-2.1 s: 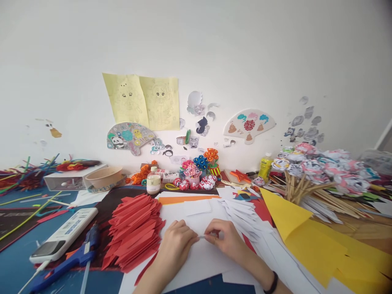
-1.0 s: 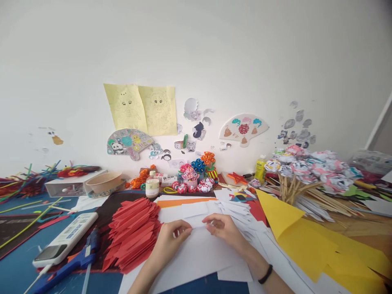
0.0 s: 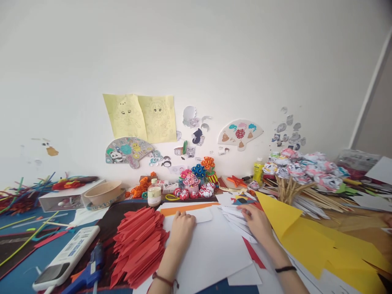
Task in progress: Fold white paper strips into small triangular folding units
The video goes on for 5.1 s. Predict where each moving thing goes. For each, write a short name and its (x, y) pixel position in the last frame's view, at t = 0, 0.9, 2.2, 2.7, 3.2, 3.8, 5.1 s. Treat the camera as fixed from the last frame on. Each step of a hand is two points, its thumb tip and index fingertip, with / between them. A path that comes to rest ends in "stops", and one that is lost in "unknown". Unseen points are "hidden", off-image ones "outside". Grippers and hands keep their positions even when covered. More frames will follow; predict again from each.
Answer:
white paper strip: (200, 216) (198, 211) (198, 218) (198, 221) (196, 223) (198, 224) (202, 233)
left hand: (193, 223)/(194, 227) (192, 211)/(195, 211) (198, 212)/(198, 208) (198, 211)/(199, 215) (197, 210)/(200, 216) (198, 211)/(201, 217) (201, 214)/(200, 226)
right hand: (245, 213)/(238, 210) (200, 206)/(200, 210) (200, 214)/(199, 219) (199, 216)/(198, 218) (199, 216)/(199, 221) (200, 216)/(199, 221) (205, 216)/(209, 225)

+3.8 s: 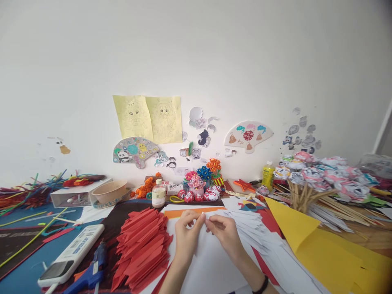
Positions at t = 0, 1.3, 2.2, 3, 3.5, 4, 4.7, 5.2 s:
white paper strip: (204, 229) (208, 239) (212, 231) (218, 223) (213, 214) (208, 220) (207, 230) (211, 229)
left hand: (204, 215)/(207, 221) (208, 218)/(206, 231) (212, 222)/(208, 236) (215, 225)/(211, 241) (209, 220)/(209, 237) (204, 216)/(206, 214) (198, 217)/(200, 215) (204, 218)/(207, 215)
right hand: (206, 220)/(205, 226) (211, 221)/(215, 231) (217, 215)/(219, 222) (224, 208)/(225, 214) (220, 209)/(214, 211) (208, 222)/(204, 217) (206, 223)/(204, 224) unknown

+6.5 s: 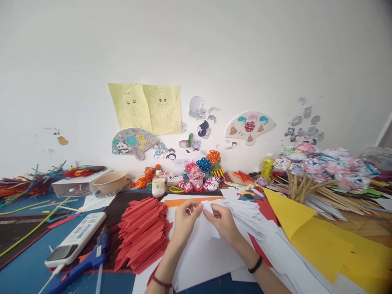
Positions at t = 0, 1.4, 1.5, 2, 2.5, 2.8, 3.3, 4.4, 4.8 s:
white paper strip: (209, 219) (211, 219) (212, 219) (211, 222) (211, 225) (212, 221) (213, 223) (213, 225) (214, 230)
left hand: (201, 204)/(201, 206) (202, 207)/(203, 208) (203, 208)/(203, 209) (203, 207)/(203, 209) (202, 206)/(203, 210) (203, 207)/(203, 211) (203, 208)/(204, 212) (203, 208)/(203, 212) (204, 211)/(205, 215)

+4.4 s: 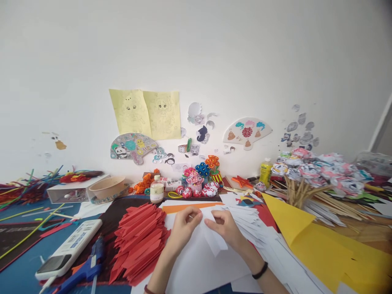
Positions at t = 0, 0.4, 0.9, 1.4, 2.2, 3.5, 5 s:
white paper strip: (212, 232) (213, 237) (212, 238) (223, 222) (206, 202) stops
left hand: (202, 214)/(202, 218) (203, 218)/(204, 221) (202, 218)/(202, 223) (203, 218)/(204, 225) (200, 207)/(196, 211) (200, 218)/(206, 220) (202, 213)/(203, 211)
right hand: (207, 220)/(218, 228) (206, 221)/(221, 225) (205, 219)/(220, 225) (217, 207)/(219, 213) (210, 210)/(207, 211) (210, 214)/(210, 218) (206, 220)/(203, 219)

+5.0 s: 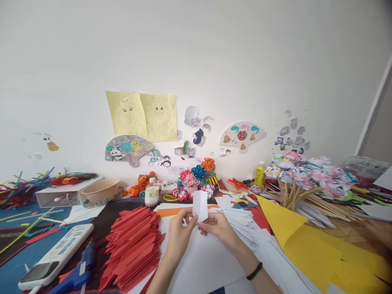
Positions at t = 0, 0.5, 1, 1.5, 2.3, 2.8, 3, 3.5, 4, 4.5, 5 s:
white paper strip: (200, 206) (200, 205) (203, 206) (202, 204) (204, 204) (205, 204) (205, 204) (197, 216) (199, 219) (199, 219) (203, 224)
left hand: (196, 216)/(197, 214) (196, 215)/(196, 215) (196, 215)/(196, 213) (197, 215)/(196, 224) (198, 214)/(200, 220) (198, 215)/(200, 220) (199, 215)/(200, 220) (192, 211)/(193, 213) (192, 210)/(192, 209) (191, 211)/(191, 212) (196, 218)/(199, 215)
right hand: (200, 223)/(197, 222) (201, 224)/(198, 226) (199, 222)/(196, 227) (201, 220)/(198, 223) (201, 220)/(198, 221) (202, 218)/(200, 222) (202, 216)/(199, 220) (193, 231)/(195, 235) (194, 234)/(198, 241) (196, 223)/(197, 228) (198, 220)/(212, 228)

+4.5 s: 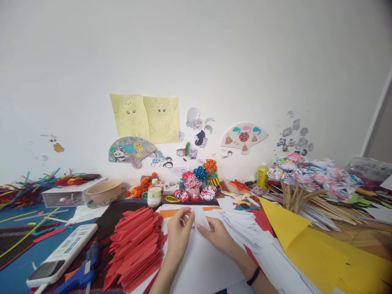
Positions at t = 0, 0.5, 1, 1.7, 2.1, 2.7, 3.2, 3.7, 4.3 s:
white paper strip: (202, 220) (205, 225) (207, 229) (205, 233) (206, 235) (207, 232) (208, 232) (201, 205) (204, 209)
left hand: (193, 212)/(193, 213) (199, 219)/(201, 216) (200, 216)/(199, 219) (200, 218)/(198, 221) (198, 217)/(198, 221) (200, 219)/(198, 229) (199, 220)/(197, 230) (195, 214)/(192, 216) (200, 226)/(200, 213)
right hand: (198, 224)/(199, 229) (201, 221)/(214, 229) (200, 224)/(215, 230) (201, 221)/(213, 232) (201, 226)/(215, 234) (203, 224)/(219, 229) (203, 224)/(213, 235) (205, 215)/(204, 209) (208, 215)/(211, 225)

